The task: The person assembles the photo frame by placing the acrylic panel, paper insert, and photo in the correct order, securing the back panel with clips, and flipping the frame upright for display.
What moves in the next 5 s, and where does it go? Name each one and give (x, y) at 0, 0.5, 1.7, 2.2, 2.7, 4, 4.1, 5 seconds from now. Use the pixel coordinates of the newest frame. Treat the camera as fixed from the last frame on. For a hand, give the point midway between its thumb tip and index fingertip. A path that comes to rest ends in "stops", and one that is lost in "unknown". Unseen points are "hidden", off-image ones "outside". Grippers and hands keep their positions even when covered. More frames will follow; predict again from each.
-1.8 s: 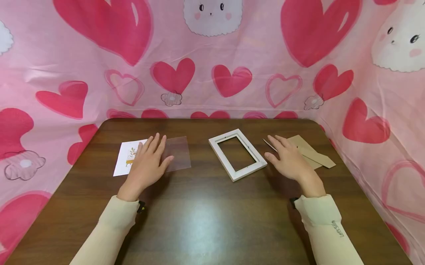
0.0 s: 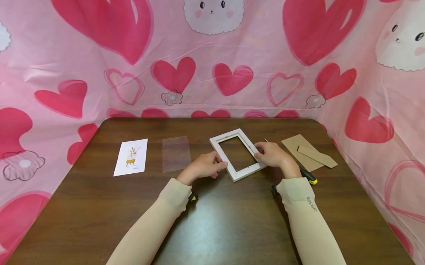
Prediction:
white picture frame: (238, 155) (239, 155) (232, 157) (229, 159) (226, 162) stops
left hand: (224, 166) (223, 166) (215, 163) (211, 166) (208, 168) (207, 169) (207, 169) (169, 143)
right hand: (255, 151) (255, 152) (248, 160) (245, 163) (241, 162) stops

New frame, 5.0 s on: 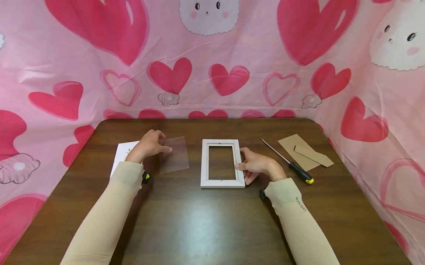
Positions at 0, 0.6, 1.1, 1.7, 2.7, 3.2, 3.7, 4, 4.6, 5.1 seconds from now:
clear acrylic panel: (173, 155) (174, 154) (174, 154) (170, 152) (168, 150) (177, 146) (197, 147) (208, 150) (219, 157) (221, 158)
left hand: (166, 144) (165, 147) (161, 144) (158, 142) (159, 143) (167, 135) (188, 136) (199, 138) (209, 143) (211, 145)

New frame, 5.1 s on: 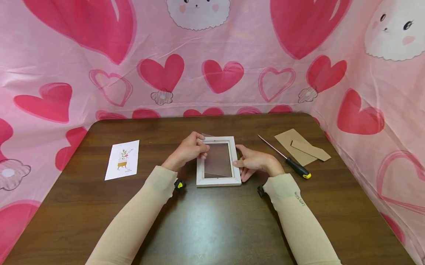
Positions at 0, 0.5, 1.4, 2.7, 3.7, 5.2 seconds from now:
left hand: (206, 144) (208, 146) (209, 148) (207, 149) (207, 147) (131, 157)

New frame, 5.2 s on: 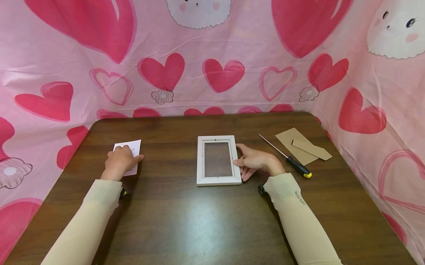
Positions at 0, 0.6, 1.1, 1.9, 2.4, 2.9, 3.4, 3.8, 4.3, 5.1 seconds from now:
white illustrated photo card: (126, 156) (132, 156) (141, 145) (185, 136) (205, 137) (214, 146) (216, 152) (218, 154) stops
left hand: (131, 156) (136, 160) (138, 146) (172, 128) (193, 130) (203, 140) (205, 145) (207, 148) stops

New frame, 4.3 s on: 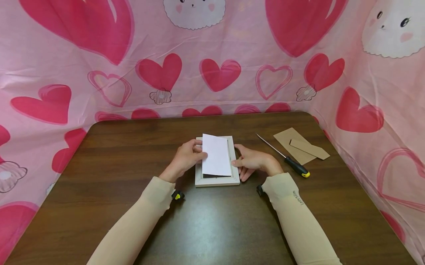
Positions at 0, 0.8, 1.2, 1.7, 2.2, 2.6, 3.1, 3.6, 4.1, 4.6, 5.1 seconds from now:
left hand: (205, 150) (206, 149) (206, 148) (205, 154) (202, 155) (197, 151) (198, 157) stops
right hand: (232, 155) (232, 152) (232, 152) (232, 152) (232, 152) (231, 152) (232, 153) (232, 153) (252, 135) (294, 132) (305, 142)

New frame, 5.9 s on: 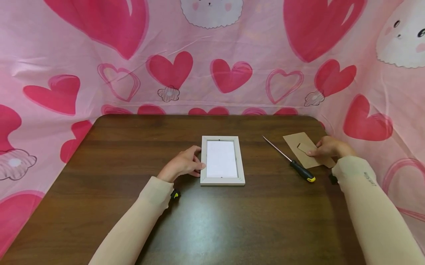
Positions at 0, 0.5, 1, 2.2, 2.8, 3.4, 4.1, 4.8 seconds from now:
brown back panel with stand: (305, 150) (307, 149) (309, 145) (267, 133) (238, 143) (225, 149) (222, 154) (221, 156)
right hand: (316, 154) (317, 155) (321, 147) (277, 134) (248, 144) (234, 149) (230, 153) (229, 155)

